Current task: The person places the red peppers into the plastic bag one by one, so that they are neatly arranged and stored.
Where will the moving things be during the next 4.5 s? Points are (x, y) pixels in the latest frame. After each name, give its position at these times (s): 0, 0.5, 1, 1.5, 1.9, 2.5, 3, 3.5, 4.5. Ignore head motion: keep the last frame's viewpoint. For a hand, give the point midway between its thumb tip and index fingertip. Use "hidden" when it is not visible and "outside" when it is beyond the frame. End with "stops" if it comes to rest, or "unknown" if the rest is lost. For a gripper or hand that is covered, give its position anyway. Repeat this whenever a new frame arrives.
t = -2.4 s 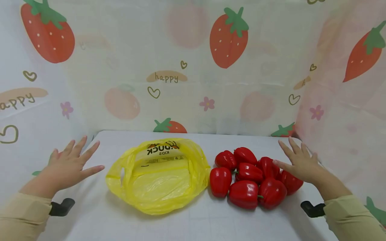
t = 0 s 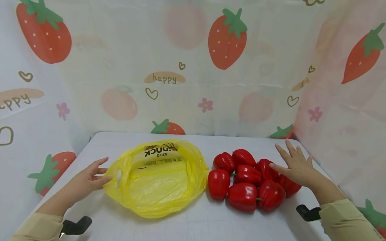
left hand: (116, 165) (117, 172) stops

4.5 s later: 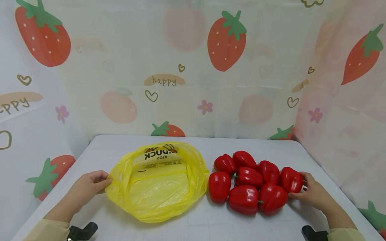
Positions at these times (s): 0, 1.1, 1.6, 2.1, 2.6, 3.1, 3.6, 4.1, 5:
red bell pepper: (291, 181) (292, 166) (279, 158) (258, 153) (233, 151) (207, 152) (182, 157) (162, 160) (146, 168)
right hand: (284, 180) (285, 165) (273, 157) (253, 152) (228, 150) (206, 150) (183, 154) (163, 157) (149, 163)

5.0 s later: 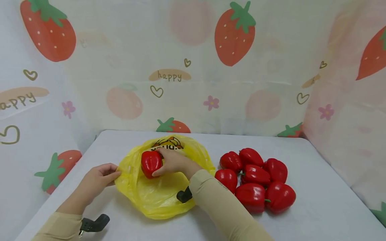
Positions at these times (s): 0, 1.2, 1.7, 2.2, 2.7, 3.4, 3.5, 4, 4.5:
right hand: (154, 159) (148, 159) (149, 160) (150, 159) (155, 158) (168, 153) (170, 152) (185, 147) (205, 145)

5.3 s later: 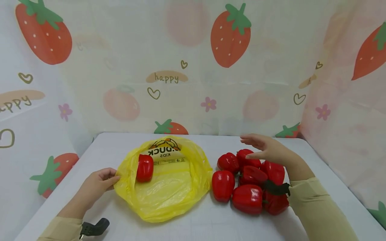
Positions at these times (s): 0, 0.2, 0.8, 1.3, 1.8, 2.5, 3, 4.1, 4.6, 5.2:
right hand: (237, 145) (246, 146) (264, 153) (270, 161) (272, 166) (269, 169) (269, 168) (269, 167) (271, 167) (272, 165)

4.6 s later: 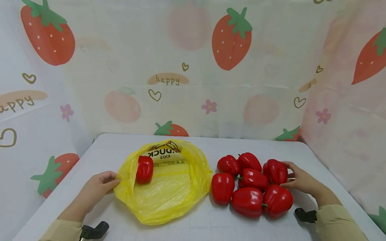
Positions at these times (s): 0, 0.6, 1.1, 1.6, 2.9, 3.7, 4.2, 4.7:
red bell pepper: (275, 171) (277, 169) (278, 166) (277, 161) (246, 144) (218, 143) (198, 147) (182, 151)
right hand: (271, 170) (272, 168) (274, 164) (274, 160) (244, 144) (218, 143) (199, 146) (184, 149)

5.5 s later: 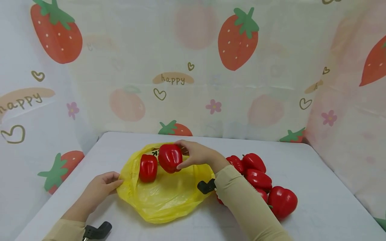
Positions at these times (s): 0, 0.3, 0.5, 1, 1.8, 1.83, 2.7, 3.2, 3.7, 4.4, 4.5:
red bell pepper: (170, 158) (167, 163) stops
right hand: (173, 154) (170, 158) (169, 159) (171, 158) (169, 158) (169, 158) (169, 158) (170, 158) (177, 155) (188, 151) (191, 151)

